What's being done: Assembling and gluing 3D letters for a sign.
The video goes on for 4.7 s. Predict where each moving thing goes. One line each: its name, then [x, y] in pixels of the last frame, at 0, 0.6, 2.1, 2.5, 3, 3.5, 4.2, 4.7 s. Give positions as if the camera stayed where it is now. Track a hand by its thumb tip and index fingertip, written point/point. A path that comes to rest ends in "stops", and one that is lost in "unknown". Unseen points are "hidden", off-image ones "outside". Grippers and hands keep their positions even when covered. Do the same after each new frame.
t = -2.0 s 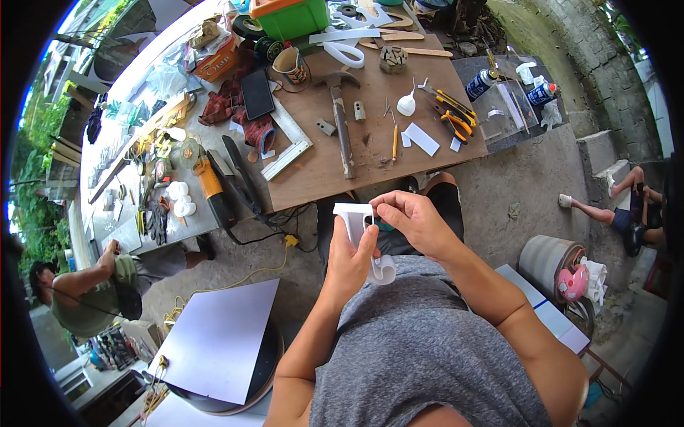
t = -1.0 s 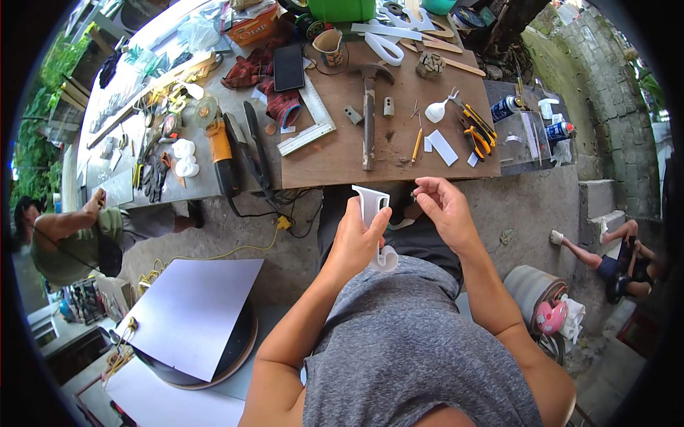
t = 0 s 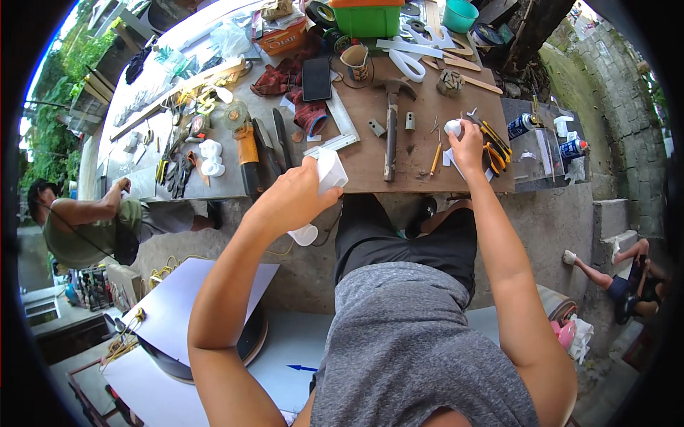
white 3D letter with curled tail and brown backing: [322, 190] [309, 152] [314, 126] [313, 125] [311, 126] [304, 135] [318, 184] [353, 199]
small white glue bottle with long nozzle: [453, 128] [470, 143] [464, 148] [461, 148] [461, 150] [518, 145] [473, 142] [464, 135]
left hand: [336, 189]/[307, 179] [324, 156]/[291, 139] [325, 131]/[293, 111] [323, 131]/[292, 110] [320, 131]/[294, 109] [319, 142]/[285, 124] [335, 188]/[303, 175] [371, 203]/[335, 194]
right hand: [448, 133]/[459, 121] [469, 153]/[468, 123] [469, 171]/[464, 135] [471, 173]/[463, 135] [470, 173]/[464, 134] [503, 155]/[515, 123] [464, 145]/[473, 133] [458, 143]/[471, 127]

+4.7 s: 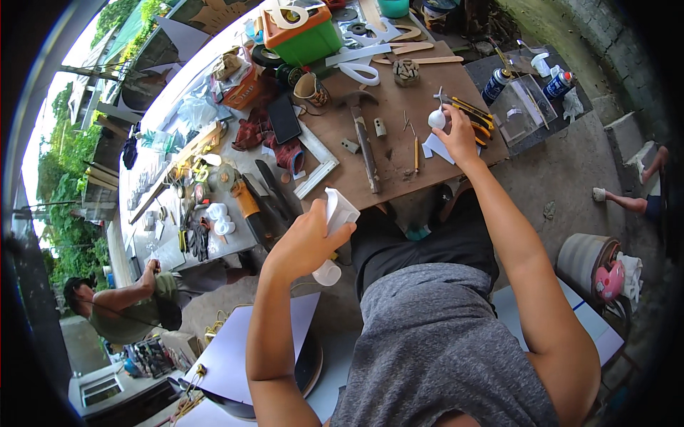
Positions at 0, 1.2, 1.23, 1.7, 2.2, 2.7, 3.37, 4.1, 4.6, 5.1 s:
white 3D letter with curled tail and brown backing: [337, 226] [383, 228] [383, 228] [383, 230] [381, 228] [383, 230] [380, 230] [390, 236] [395, 232] [392, 229]
left hand: [352, 225]/[322, 226] [397, 224]/[378, 219] [397, 224]/[378, 219] [397, 227]/[382, 221] [397, 225]/[378, 218] [399, 227]/[380, 218] [393, 225]/[383, 221] [407, 234]/[388, 221] [414, 236]/[390, 219] [406, 229]/[383, 217]
right hand: [436, 128]/[443, 107] [406, 221]/[389, 220] [406, 221]/[389, 220] [406, 218]/[393, 215] [412, 215]/[396, 214] [410, 218]/[396, 215] [408, 217]/[394, 213] [410, 221]/[398, 216] [414, 220]/[403, 214] [414, 216]/[402, 211]

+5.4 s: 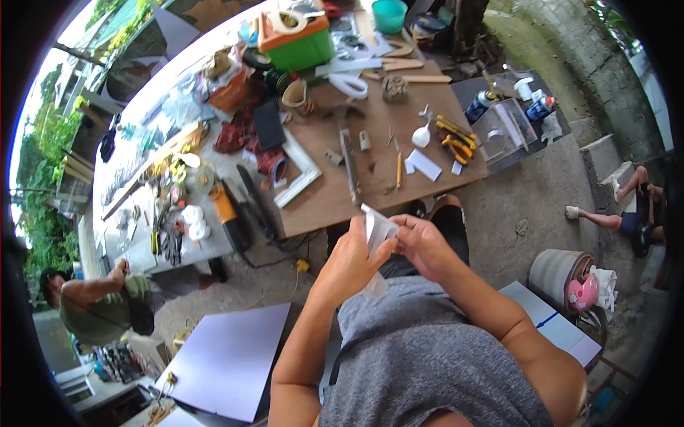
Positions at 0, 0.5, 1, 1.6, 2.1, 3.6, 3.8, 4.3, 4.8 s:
white 3D letter with curled tail and brown backing: [376, 241] [364, 242] [359, 242] [364, 242] [360, 239] [370, 240] [367, 239] [368, 240] [361, 235]
left hand: [390, 242]/[367, 229] [375, 241]/[359, 236] [374, 239]/[355, 235] [377, 239]/[358, 232] [376, 236]/[353, 231] [382, 238]/[362, 233] [379, 237]/[359, 231] [385, 239]/[361, 235] [377, 234]/[354, 230]
right hand: [398, 230]/[385, 223] [385, 231]/[372, 227] [385, 230]/[371, 227] [385, 227]/[370, 227] [388, 227]/[373, 227] [389, 227]/[377, 227] [389, 227]/[378, 226] [386, 231]/[376, 228] [389, 225]/[379, 222]

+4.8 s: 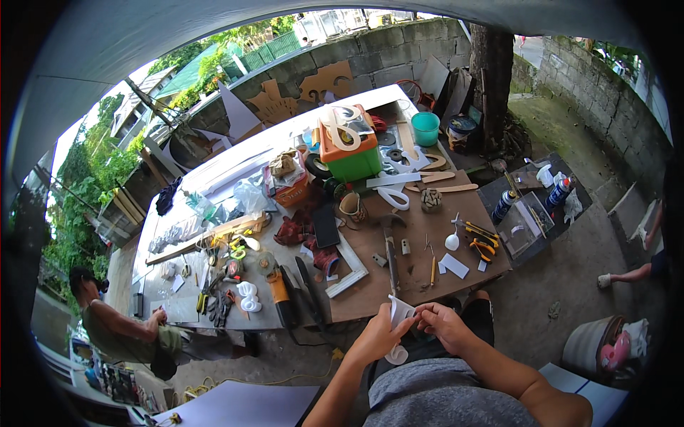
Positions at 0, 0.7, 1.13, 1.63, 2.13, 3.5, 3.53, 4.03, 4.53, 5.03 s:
left hand: [413, 318]/[394, 316] [417, 316]/[403, 315] [420, 318]/[404, 317] [422, 320]/[405, 318] [417, 316]/[401, 315] [415, 318]/[405, 311] [416, 318]/[406, 312] [413, 322]/[409, 307] [391, 324]/[393, 312] [395, 326]/[397, 316]
right hand: [424, 312]/[416, 310] [428, 311]/[420, 308] [425, 309]/[418, 308] [425, 311]/[420, 309] [426, 307]/[419, 305] [418, 319]/[420, 298] [418, 319]/[420, 298] [419, 314]/[420, 295] [405, 312]/[404, 308] [430, 302]/[427, 308]

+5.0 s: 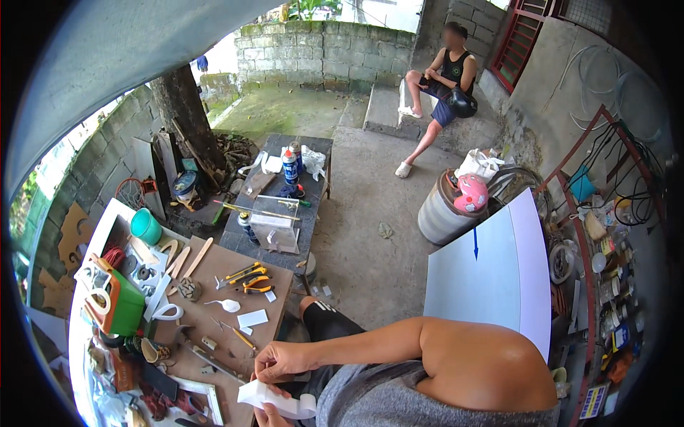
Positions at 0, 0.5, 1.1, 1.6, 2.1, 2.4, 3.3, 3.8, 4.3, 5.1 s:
white 3D letter with curled tail and brown backing: [274, 399] [276, 404] [286, 413] [277, 410] [281, 408] [276, 410] [278, 411] [284, 417] [282, 426] [272, 420]
left hand: [274, 408]/[268, 398] [261, 405]/[263, 379] [268, 412]/[281, 392] [276, 401]/[255, 391] stops
right hand: [257, 382]/[264, 385] [266, 376]/[264, 380] [269, 386]/[265, 386] [273, 393]/[267, 386] stops

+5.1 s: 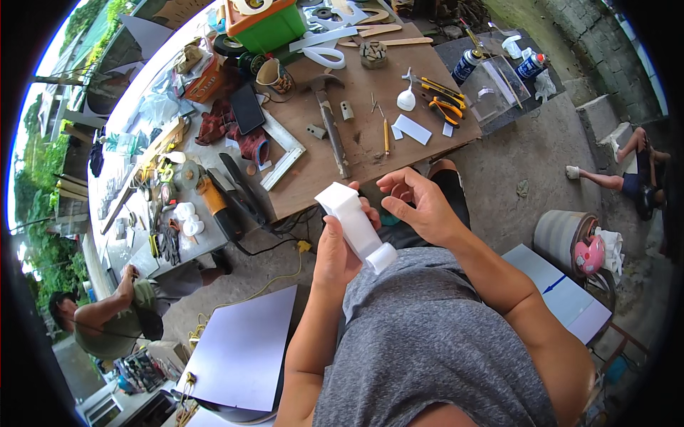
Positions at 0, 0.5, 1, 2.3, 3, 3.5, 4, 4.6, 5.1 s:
white 3D letter with curled tail and brown backing: [355, 226] [330, 222] [314, 210] [294, 188] [294, 188] [294, 188] [300, 184] [331, 216] [344, 219]
left hand: [323, 217]/[357, 189] [306, 233]/[310, 188] [297, 221]/[296, 205] [285, 205]/[274, 198] [325, 228]/[332, 224] [311, 211]/[278, 192] [305, 208]/[285, 196] [313, 222]/[327, 227] [309, 219]/[318, 205]
right hand: [382, 207]/[380, 186] [369, 233]/[352, 210] [349, 210]/[329, 184] [381, 214]/[372, 198] [403, 184]/[377, 191] [390, 214]/[383, 208] [389, 219]/[384, 211] [373, 233]/[354, 183] [374, 223]/[369, 191]

